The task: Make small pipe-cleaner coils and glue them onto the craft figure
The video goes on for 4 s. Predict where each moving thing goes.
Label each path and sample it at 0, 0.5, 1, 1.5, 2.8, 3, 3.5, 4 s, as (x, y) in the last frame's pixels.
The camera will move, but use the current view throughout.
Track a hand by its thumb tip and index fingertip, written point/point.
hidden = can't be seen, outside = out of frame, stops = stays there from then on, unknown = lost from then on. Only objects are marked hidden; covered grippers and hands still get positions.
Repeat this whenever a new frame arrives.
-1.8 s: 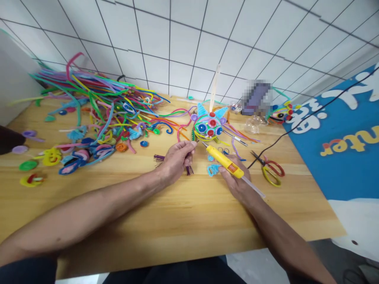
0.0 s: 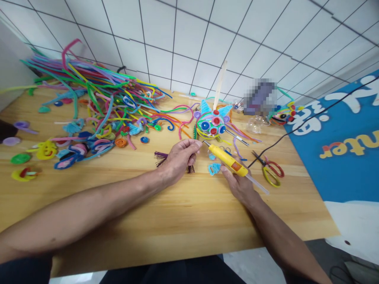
yellow hot glue gun: (229, 160) (229, 160) (229, 160) (229, 160) (232, 161) (252, 156) (297, 141) (285, 138)
left hand: (206, 142)/(198, 150) (206, 143)/(198, 150) (207, 142)/(198, 150) (206, 143)/(199, 150) (206, 143)/(198, 149) (205, 144)/(197, 150) (206, 153)/(206, 158) (198, 123)/(192, 129)
right hand: (222, 166)/(221, 165) (222, 166)/(221, 165) (222, 166)/(221, 167) (222, 166)/(221, 166) (223, 167)/(222, 166) (238, 164)/(232, 160) (286, 149)/(275, 148) (281, 142)/(279, 142)

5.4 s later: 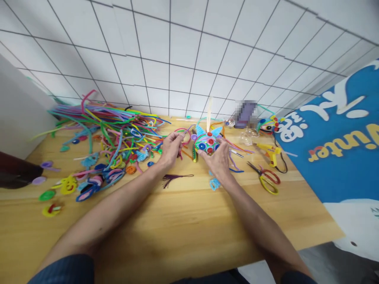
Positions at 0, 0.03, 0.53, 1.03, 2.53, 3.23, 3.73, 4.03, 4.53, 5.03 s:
blue striped pipe-cleaner craft figure: (208, 143) (208, 142) (209, 144) (211, 146) (228, 148) (225, 150) (222, 151) stops
left hand: (186, 135)/(182, 139) (186, 135)/(182, 139) (188, 137)/(187, 142) (194, 137)/(191, 141) (240, 171)/(233, 181) (224, 170)/(219, 180) (218, 170)/(217, 179) (218, 172)/(217, 181) stops
right hand: (200, 150)/(216, 138) (200, 150)/(215, 139) (200, 152)/(217, 139) (208, 153)/(220, 141) (222, 169)/(241, 151) (220, 172)/(241, 153) (217, 173)/(238, 152) stops

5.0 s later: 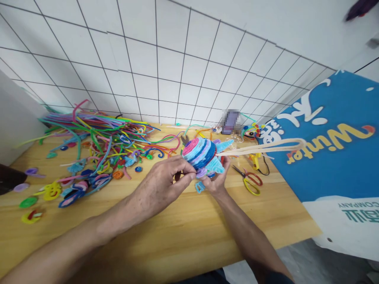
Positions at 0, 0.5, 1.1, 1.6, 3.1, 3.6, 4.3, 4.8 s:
blue striped pipe-cleaner craft figure: (201, 155) (200, 155) (200, 155) (200, 154) (201, 155) (202, 155) (212, 146) (207, 148)
left hand: (192, 172)/(194, 179) (189, 172)/(194, 177) (188, 172)/(192, 178) (188, 173)/(191, 177) (189, 175)/(193, 176) (187, 177)/(189, 176) (188, 182)/(189, 178) (189, 185)/(187, 179)
right hand: (199, 175)/(217, 155) (197, 175)/(217, 154) (197, 175)/(216, 154) (197, 174)/(215, 155) (197, 174)/(214, 155) (198, 175)/(217, 155) (201, 168)/(232, 147) (196, 171)/(228, 152)

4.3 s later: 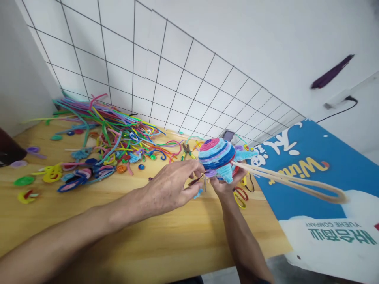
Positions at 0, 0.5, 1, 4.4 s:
left hand: (199, 180)/(201, 176) (203, 181)/(203, 176) (200, 173)/(202, 166) (204, 177)/(202, 175)
right hand: (206, 172)/(233, 159) (202, 174)/(231, 162) (204, 173)/(228, 160) (200, 178)/(225, 162)

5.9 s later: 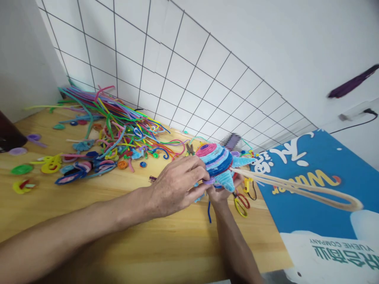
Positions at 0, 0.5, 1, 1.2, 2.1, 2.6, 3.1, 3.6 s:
blue striped pipe-cleaner craft figure: (216, 161) (215, 161) (215, 160) (215, 161) (197, 164) (196, 166) stops
left hand: (210, 182)/(208, 182) (211, 182)/(208, 183) (208, 180)/(207, 181) (207, 179)/(206, 177) (189, 164)/(187, 162) (190, 164)/(184, 163) (192, 164)/(187, 163) (193, 164)/(186, 166)
right hand: (204, 182)/(231, 168) (204, 182)/(231, 168) (204, 180)/(231, 167) (204, 181)/(230, 167) (190, 169)/(206, 160) (188, 171)/(205, 163) (188, 174)/(206, 163) (191, 175)/(208, 165)

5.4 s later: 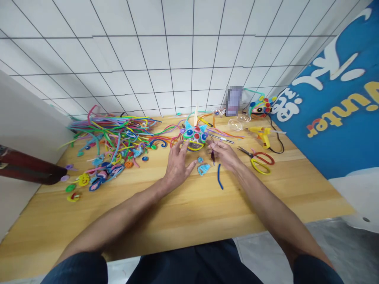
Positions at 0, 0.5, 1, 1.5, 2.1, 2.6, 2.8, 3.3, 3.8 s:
dark purple tassel: (213, 155) (212, 152) (213, 154) (211, 155) (204, 154) (198, 164) (198, 172) (191, 171) (191, 170)
left hand: (196, 159)/(189, 140) (202, 138)/(198, 117) (198, 139)/(192, 116) (193, 153)/(183, 139) (202, 155)/(201, 149) (199, 163)/(199, 157) (197, 162)/(196, 162) (194, 163)/(188, 169) (190, 158)/(189, 163)
right hand: (210, 143)/(210, 148) (212, 140)/(210, 144) (214, 141)/(210, 144) (207, 144)/(205, 147) (204, 154)/(202, 159) (197, 163)/(198, 172) (194, 166)/(196, 174) (190, 174)/(192, 181) (191, 173)/(193, 180)

